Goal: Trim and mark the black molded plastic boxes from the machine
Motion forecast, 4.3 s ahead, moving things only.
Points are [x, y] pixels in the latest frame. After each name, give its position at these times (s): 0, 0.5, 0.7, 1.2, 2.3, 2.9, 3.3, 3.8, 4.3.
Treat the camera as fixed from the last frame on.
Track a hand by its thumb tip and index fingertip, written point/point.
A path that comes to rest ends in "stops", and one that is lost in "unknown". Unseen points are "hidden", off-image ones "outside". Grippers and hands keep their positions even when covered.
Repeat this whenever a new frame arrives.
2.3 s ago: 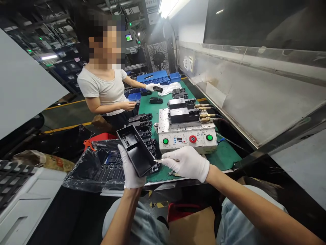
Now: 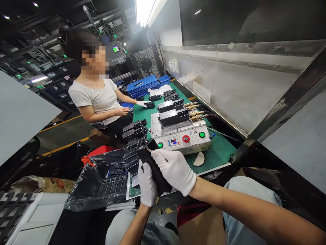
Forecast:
black molded plastic box: [154, 167] [148, 163] [147, 161] [162, 182] [147, 164] [126, 157] [152, 183] [152, 179] [149, 181]
small trimming knife: [150, 150] [153, 151] [156, 152] [165, 147] [150, 174] [171, 174] [173, 175] stops
left hand: [145, 161]/[150, 153] [150, 165]/[145, 160] [155, 165]/[144, 160] [147, 161]/[160, 159] [140, 154]/[151, 152] [127, 158]/[128, 153] [153, 194]/[156, 180] [151, 187]/[153, 182] [144, 167]/[139, 158]
right hand: [153, 152]/[153, 164] [156, 150]/[158, 165] [158, 148]/[159, 164] [164, 145]/[177, 158] [153, 174]/[168, 177] [172, 195]/[179, 192] [178, 190]/[183, 190] [178, 189]/[186, 187] [178, 188]/[187, 185]

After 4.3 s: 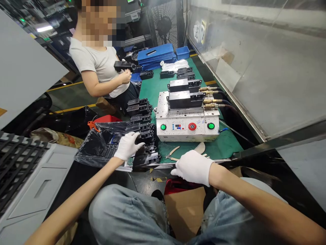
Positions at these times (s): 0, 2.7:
black molded plastic box: [143, 142] [116, 133]
small trimming knife: [172, 159] [151, 146]
left hand: [144, 144]/[140, 135] [118, 134]/[116, 127]
right hand: [174, 171]/[183, 171] [150, 146]/[155, 154]

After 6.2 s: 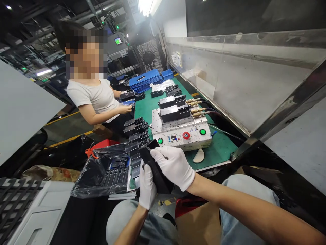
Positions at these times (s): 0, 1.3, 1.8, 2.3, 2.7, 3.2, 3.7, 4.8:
black molded plastic box: [155, 167] hidden [162, 170] [154, 161] [151, 158] [147, 158] [144, 159] [154, 175]
small trimming knife: [150, 150] [158, 144] [158, 147] [152, 169] [152, 177] [174, 162] [178, 160] [178, 160]
blue marker pen: hidden hidden hidden hidden hidden hidden [214, 134] [179, 132]
right hand: [153, 150]/[158, 164] [161, 141]/[173, 152] [158, 146]/[172, 154] [152, 167]/[167, 170] [150, 178]/[166, 177] [177, 162]/[177, 162] [206, 132]/[214, 142] [169, 128]/[173, 138]

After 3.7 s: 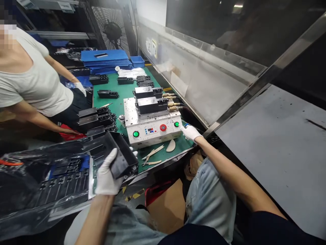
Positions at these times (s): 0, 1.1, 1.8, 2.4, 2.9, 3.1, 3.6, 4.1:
black molded plastic box: [120, 154] [137, 169] [143, 168] [143, 168] [140, 168] [139, 168] [111, 154] [107, 155]
blue marker pen: [185, 126] [165, 123] [161, 124] [154, 136] [150, 145] [148, 146] [142, 184] [139, 184]
left hand: [117, 149]/[123, 144] [146, 166]/[143, 159] [151, 168]/[147, 161] [151, 167]/[146, 162] [148, 164]/[143, 160] [148, 164]/[143, 159] [113, 145]/[113, 143] [108, 145]/[108, 143]
right hand: [180, 125]/[185, 133] [156, 120]/[158, 129] [154, 120]/[152, 130] [145, 134]/[146, 140] [139, 144]/[141, 150] [138, 146]/[140, 150] [132, 184]/[126, 182] [129, 184]/[129, 184]

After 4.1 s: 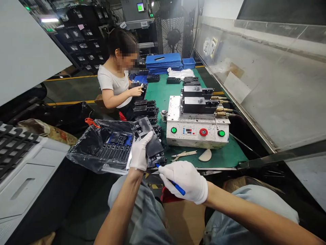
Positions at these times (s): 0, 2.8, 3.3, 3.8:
black molded plastic box: [149, 140] [135, 161] [143, 165] [164, 160]
blue marker pen: [171, 180] [211, 128] [216, 126] [226, 118]
left hand: [153, 132]/[151, 130] [149, 145]/[162, 144] [165, 158]/[166, 180] [161, 149]/[167, 146]
right hand: [163, 175]/[162, 174] [203, 120]/[198, 132] [208, 119]/[198, 127] [219, 111]/[209, 117]

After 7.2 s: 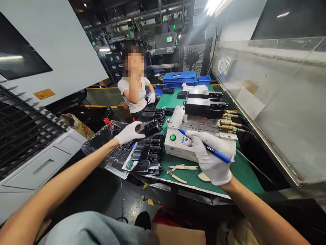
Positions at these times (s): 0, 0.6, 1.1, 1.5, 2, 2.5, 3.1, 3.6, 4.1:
black molded plastic box: [147, 167] [147, 167] [150, 171] [148, 154] [149, 149] [128, 140] [146, 134] [144, 131] [146, 131]
black molded plastic box: [148, 129] [151, 137] [151, 137] [151, 137] hidden hidden hidden hidden hidden
blue marker pen: [205, 146] [200, 150] [197, 154] [199, 153] [195, 158] [192, 157] [189, 169] [169, 167] [162, 171]
left hand: [146, 137]/[144, 127] [149, 147]/[147, 140] [145, 172]/[147, 166] [151, 160]/[148, 151] [153, 147]/[151, 138] [138, 136]/[143, 130] [143, 129]/[150, 131] [147, 129]/[149, 125] [149, 128]/[149, 126]
right hand: [193, 139]/[187, 136] [189, 145]/[185, 142] [188, 149]/[183, 145] [188, 148]/[182, 144] [184, 150]/[178, 146] [181, 148]/[175, 145] [177, 160]/[168, 155] [163, 164]/[156, 159] [154, 168]/[147, 162]

